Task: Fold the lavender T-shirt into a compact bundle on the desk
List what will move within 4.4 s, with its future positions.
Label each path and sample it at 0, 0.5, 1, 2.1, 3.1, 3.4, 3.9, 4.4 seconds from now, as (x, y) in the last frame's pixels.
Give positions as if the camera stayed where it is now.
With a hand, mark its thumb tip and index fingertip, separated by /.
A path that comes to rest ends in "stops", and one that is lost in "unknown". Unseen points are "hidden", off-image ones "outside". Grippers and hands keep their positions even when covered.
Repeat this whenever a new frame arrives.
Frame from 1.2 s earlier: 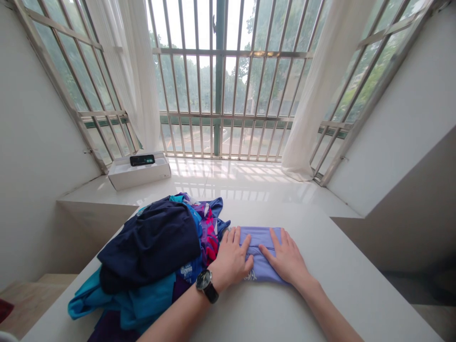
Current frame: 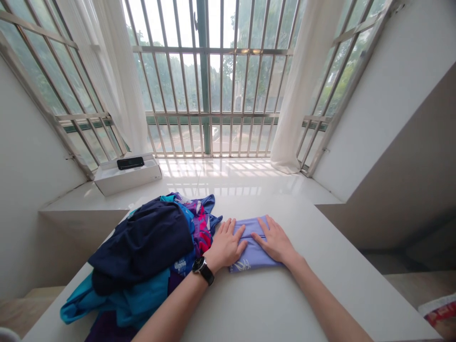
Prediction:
lavender T-shirt: (253, 243) (262, 250) (258, 290) (277, 281) (298, 226) (305, 215) (305, 214) (311, 215)
left hand: (248, 242)/(245, 226) (249, 243)/(258, 234) outside/(281, 311) (261, 239)/(256, 238) (230, 252)/(240, 241) (233, 256)/(241, 242) (236, 254)/(242, 248) (177, 249)/(180, 241)
right hand: (253, 233)/(259, 218) (268, 248)/(268, 237) outside/(279, 311) (288, 279)/(278, 268) (282, 230)/(299, 216) (291, 217)/(307, 207) (300, 210)/(309, 201) (281, 213)/(279, 208)

